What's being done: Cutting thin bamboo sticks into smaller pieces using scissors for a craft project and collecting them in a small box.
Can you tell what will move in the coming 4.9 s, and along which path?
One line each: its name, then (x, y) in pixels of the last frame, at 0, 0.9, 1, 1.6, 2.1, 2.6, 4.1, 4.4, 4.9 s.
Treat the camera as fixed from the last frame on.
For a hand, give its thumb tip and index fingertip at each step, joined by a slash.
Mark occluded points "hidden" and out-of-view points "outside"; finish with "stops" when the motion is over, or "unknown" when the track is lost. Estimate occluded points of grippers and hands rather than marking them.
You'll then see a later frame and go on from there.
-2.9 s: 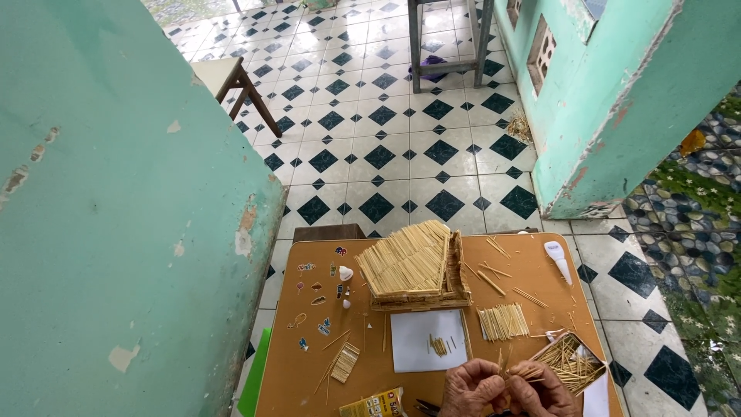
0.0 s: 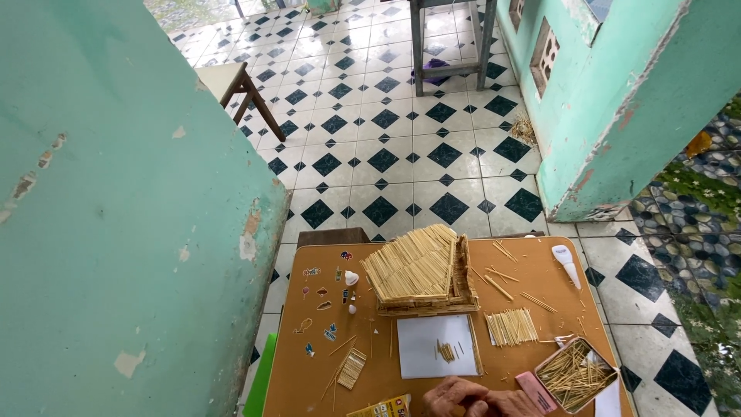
small bunch of thin bamboo sticks: hidden hidden hidden (499, 400) (507, 397) outside (475, 396) (479, 400) (488, 403)
left hand: (484, 401)/(487, 392) (485, 403)/(488, 398) (486, 401)/(489, 396) (499, 402)/(499, 401) (502, 396)/(500, 398) (580, 386)/(572, 384) (467, 390)/(475, 384) (476, 399)/(484, 398) (493, 410)/(492, 406)
right hand: (490, 410)/(484, 405) (488, 410)/(474, 397) (490, 408)/(477, 394) (501, 400)/(498, 393) (524, 398)/(521, 400) outside/(595, 410) (480, 399)/(479, 393) (481, 403)/(482, 396) (491, 401)/(490, 402)

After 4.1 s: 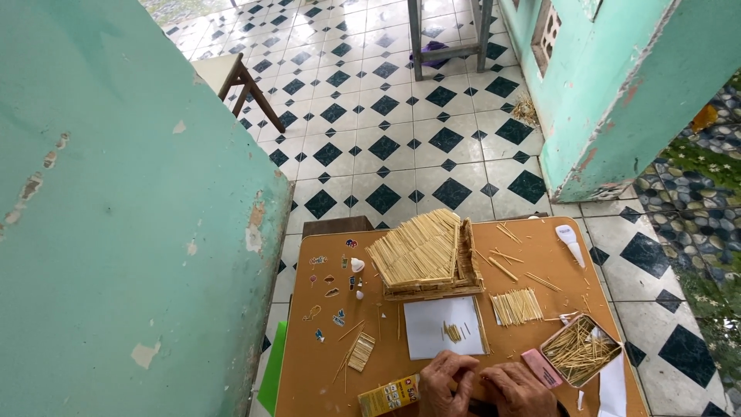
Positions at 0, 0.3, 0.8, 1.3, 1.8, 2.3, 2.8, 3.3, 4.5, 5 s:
small bunch of thin bamboo sticks: (478, 374) (482, 378) (490, 380) (489, 371) (497, 373) (493, 374) (493, 372) (487, 371) (512, 359) (510, 358)
left hand: (471, 369)/(477, 363) (479, 377)/(487, 376) (496, 386)/(494, 383) (487, 378)/(489, 380) (497, 376)/(497, 380) (493, 379)/(495, 379) (492, 376)/(493, 378) (487, 370)/(490, 373) (521, 366)/(522, 370) (517, 368)/(517, 371)
right hand: (483, 377)/(483, 371) (484, 380)/(484, 374) (493, 378)/(493, 379) (576, 324)/(577, 312) (561, 322)/(560, 313) (559, 320)/(560, 313) (555, 319)/(555, 315) (547, 320)/(547, 320) (520, 366)/(517, 359) (557, 354)/(555, 345)

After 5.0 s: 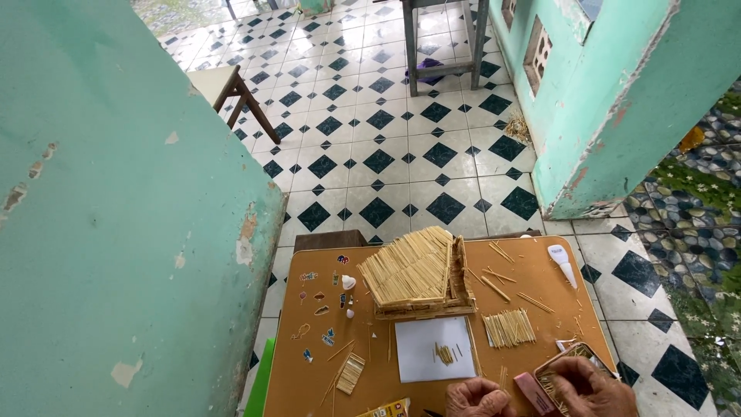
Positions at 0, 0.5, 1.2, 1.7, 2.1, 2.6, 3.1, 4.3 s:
small bunch of thin bamboo sticks: (502, 382) (488, 375) (494, 385) (494, 390) (495, 394) (495, 400) stops
left hand: (510, 393)/(509, 396) (493, 383)/(494, 386) (503, 390)/(505, 395) (485, 406)/(490, 402) (482, 402)/(482, 405) (495, 411)/(498, 413) (498, 412)/(497, 416) (488, 410)/(494, 403)
right hand: (550, 379)/(548, 369) (560, 378)/(555, 364) (495, 389)/(493, 376) (488, 412)/(491, 403) (493, 406)/(495, 405) (494, 404)/(496, 404) (493, 403)/(495, 403) (499, 398)/(491, 397)

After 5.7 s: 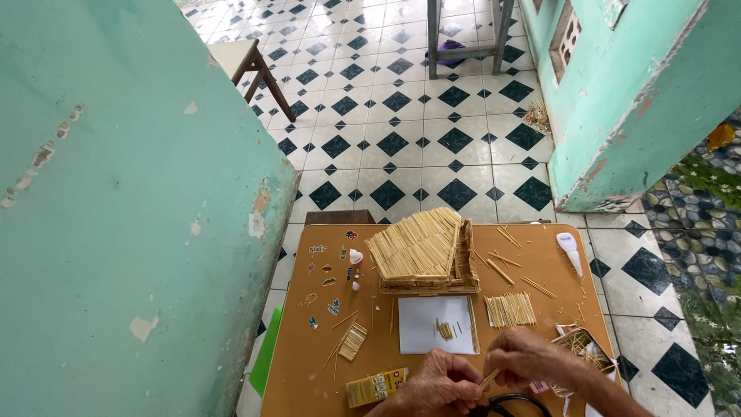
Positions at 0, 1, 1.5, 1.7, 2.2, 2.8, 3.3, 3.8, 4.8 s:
left hand: (486, 393)/(486, 388) (481, 392)/(485, 383) (485, 395)/(488, 390) (486, 396)/(488, 390) (485, 398)/(487, 392) (481, 396)/(485, 389) (473, 383)/(484, 385) (472, 381)/(480, 377) (462, 388)/(475, 384)
right hand: (490, 362)/(491, 380) (496, 376)/(487, 377) (496, 381)/(494, 380) (497, 383)/(494, 382) (491, 386)/(493, 382) (489, 380)/(489, 379) (483, 371)/(487, 369) (480, 376)/(483, 375) (468, 386)/(474, 372)

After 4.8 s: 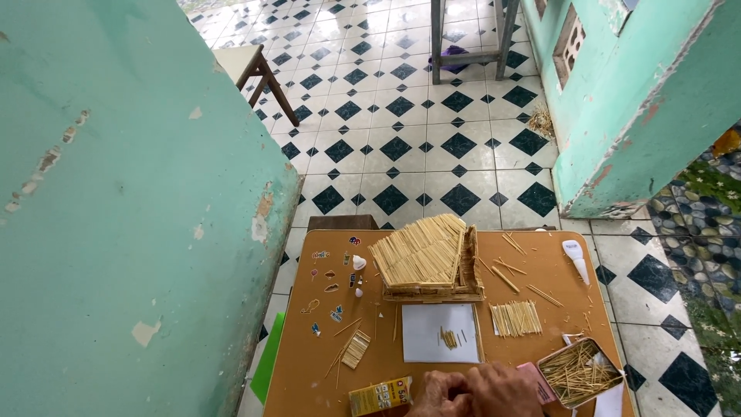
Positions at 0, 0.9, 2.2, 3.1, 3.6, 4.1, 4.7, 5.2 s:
small bunch of thin bamboo sticks: hidden (481, 386) (496, 380) (491, 372) (486, 366) (503, 377) (507, 371) (502, 367)
left hand: (466, 398)/(479, 394) (477, 392)/(477, 393) (492, 385)/(495, 385) (489, 371)/(492, 373) (487, 366)/(491, 370) (498, 376)/(502, 375) (500, 369)/(504, 370) (503, 370)/(504, 366)
right hand: (472, 395)/(477, 381) (485, 384)/(488, 392) (505, 382)/(497, 374) (503, 375)/(497, 380) unknown

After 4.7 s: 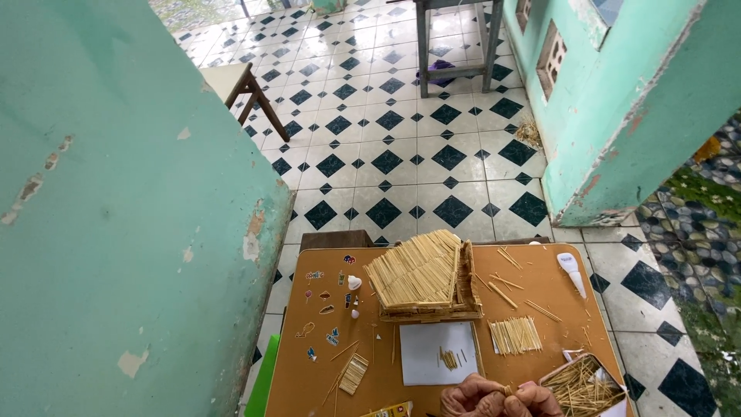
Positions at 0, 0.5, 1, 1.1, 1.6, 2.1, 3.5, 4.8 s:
small bunch of thin bamboo sticks: (508, 390) (503, 387) (500, 384) (501, 386) hidden hidden (505, 366) (503, 346)
left hand: (502, 390)/(505, 390) (505, 392)/(506, 388) (493, 391)/(501, 380) (492, 387)/(504, 386) (504, 391)/(508, 384) (511, 388)/(520, 381) (510, 374)/(507, 367) (504, 353)/(509, 350)
right hand: (510, 403)/(515, 398) (510, 399)/(514, 393) (500, 414)/(491, 381) (508, 401)/(492, 378) (501, 382)/(493, 387) (510, 385)/(508, 375) (509, 373)/(513, 366) outside

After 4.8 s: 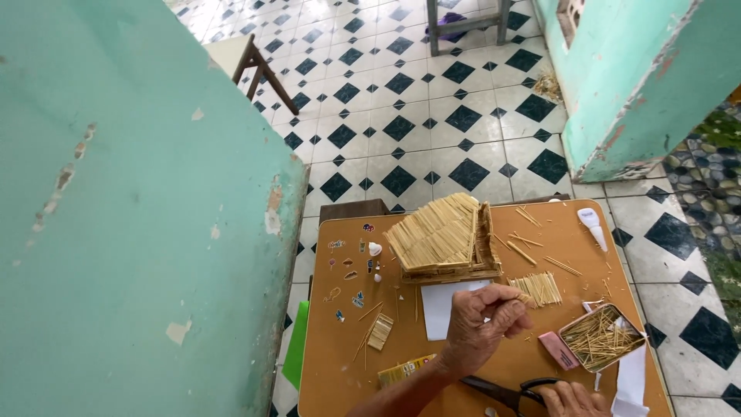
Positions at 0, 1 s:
small bunch of thin bamboo sticks: (523, 298) (546, 287)
black scissors: (513, 397) (598, 344)
left hand: (524, 304)/(529, 301) (554, 309)/(554, 316)
right hand: (543, 396)/(537, 384) (605, 390)/(619, 354)

